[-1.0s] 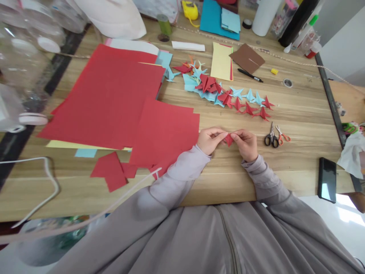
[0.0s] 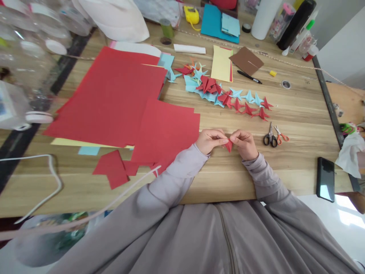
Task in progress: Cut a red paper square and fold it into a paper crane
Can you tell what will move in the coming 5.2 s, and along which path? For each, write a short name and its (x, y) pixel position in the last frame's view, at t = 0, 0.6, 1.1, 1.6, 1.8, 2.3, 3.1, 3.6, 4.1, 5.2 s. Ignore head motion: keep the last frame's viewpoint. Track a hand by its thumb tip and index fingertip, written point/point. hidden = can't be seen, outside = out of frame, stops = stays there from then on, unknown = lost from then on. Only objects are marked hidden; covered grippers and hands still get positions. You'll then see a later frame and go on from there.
small folded red origami paper: (229, 144) (228, 139) (227, 136) (225, 140) (226, 139) (224, 141) (230, 143) (231, 143) (224, 142) (228, 133)
left hand: (231, 141)/(227, 143) (232, 141)/(231, 134) (226, 130)/(226, 132) (227, 131)/(224, 135) (226, 131)/(225, 134) (226, 132)/(226, 135) (226, 140)/(221, 139) (229, 140)/(225, 136) (225, 136)/(222, 134) (227, 137)/(227, 131)
right hand: (230, 138)/(233, 141) (231, 134)/(231, 137) (228, 139)/(230, 134) (228, 137)/(227, 136) (230, 134)/(231, 139) (229, 137)/(230, 140) (233, 136)/(236, 140) (231, 135)/(234, 140) (228, 140)/(227, 146) (233, 133)/(232, 131)

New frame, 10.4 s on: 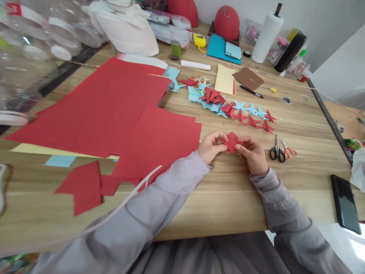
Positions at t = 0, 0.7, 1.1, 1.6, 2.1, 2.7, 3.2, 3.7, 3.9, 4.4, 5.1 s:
small folded red origami paper: (232, 142) (233, 141) (233, 142) (234, 145) (232, 145) (233, 147) (233, 148) (232, 150) (231, 150) (230, 156) (228, 155)
left hand: (230, 149)/(227, 141) (232, 146)/(231, 136) (229, 142)/(232, 135) (230, 148)/(238, 141) (229, 145)/(232, 140) (231, 146)/(230, 140) (232, 148)/(233, 138) (229, 146)/(231, 144) (232, 147)/(234, 144) (235, 148)/(238, 144) (228, 135)/(231, 138)
right hand: (235, 145)/(238, 142) (235, 149)/(239, 134) (238, 143)/(239, 140) (236, 147)/(237, 143) (237, 147)/(236, 143) (238, 149)/(238, 145) (234, 150)/(238, 140) (235, 150)/(234, 145) (234, 149)/(233, 147) (230, 152)/(231, 154) (228, 153)/(229, 154)

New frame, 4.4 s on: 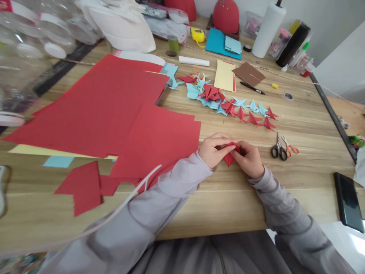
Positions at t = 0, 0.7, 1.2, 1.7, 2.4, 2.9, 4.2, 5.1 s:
small folded red origami paper: (230, 155) (228, 154) (235, 146) (236, 149) (235, 148) (235, 150) (231, 158) (230, 160)
left hand: (236, 147)/(238, 142) (227, 133)/(232, 136) (231, 137)/(233, 142) (237, 142)/(236, 143) (236, 145)/(233, 142) (235, 145)/(235, 143) (240, 152)/(240, 152) (240, 152)/(240, 152)
right hand: (230, 151)/(231, 152) (228, 151)/(230, 152) (234, 144)/(234, 143) (235, 144)/(234, 145) (236, 144)/(234, 144) (233, 146)/(233, 146) (229, 153)/(227, 153) (228, 153)/(227, 155)

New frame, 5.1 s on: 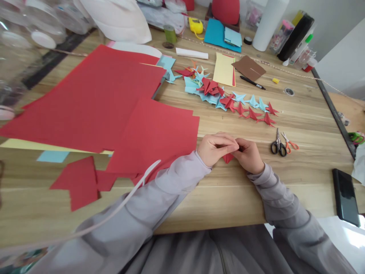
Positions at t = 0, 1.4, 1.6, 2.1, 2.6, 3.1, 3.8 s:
small folded red origami paper: (229, 155) (234, 146) (233, 148) (231, 151) (228, 154) (233, 140) (231, 140)
left hand: (239, 147)/(239, 147) (233, 141)/(233, 137) (233, 141)/(234, 138) (236, 142)/(235, 141) (233, 135)/(231, 137) (231, 137)/(229, 131) (233, 138)/(229, 134)
right hand: (227, 149)/(226, 151) (232, 142)/(233, 142) (232, 142)/(234, 141) (228, 148)/(231, 149) (226, 151)/(229, 152) (244, 135)/(235, 136) (234, 139)/(233, 143)

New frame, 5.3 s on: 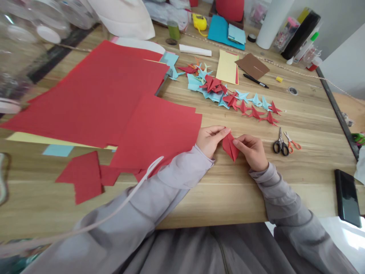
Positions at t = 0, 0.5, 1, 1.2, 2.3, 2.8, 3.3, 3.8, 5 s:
left hand: (231, 129)/(230, 132) (239, 137)/(232, 137) (227, 126)/(229, 134) (231, 128)/(230, 131) (232, 128)/(229, 136) (234, 133)/(230, 133) (235, 134)/(231, 136) (240, 141)/(236, 137) (241, 141)/(235, 141)
right hand: (233, 141)/(234, 146) (233, 142)/(235, 146) (232, 143)/(233, 144) (235, 140)/(235, 142) (231, 144)/(232, 146) (233, 141)/(233, 143) (230, 144)/(231, 148) (228, 147)/(232, 151) (225, 156)/(226, 150)

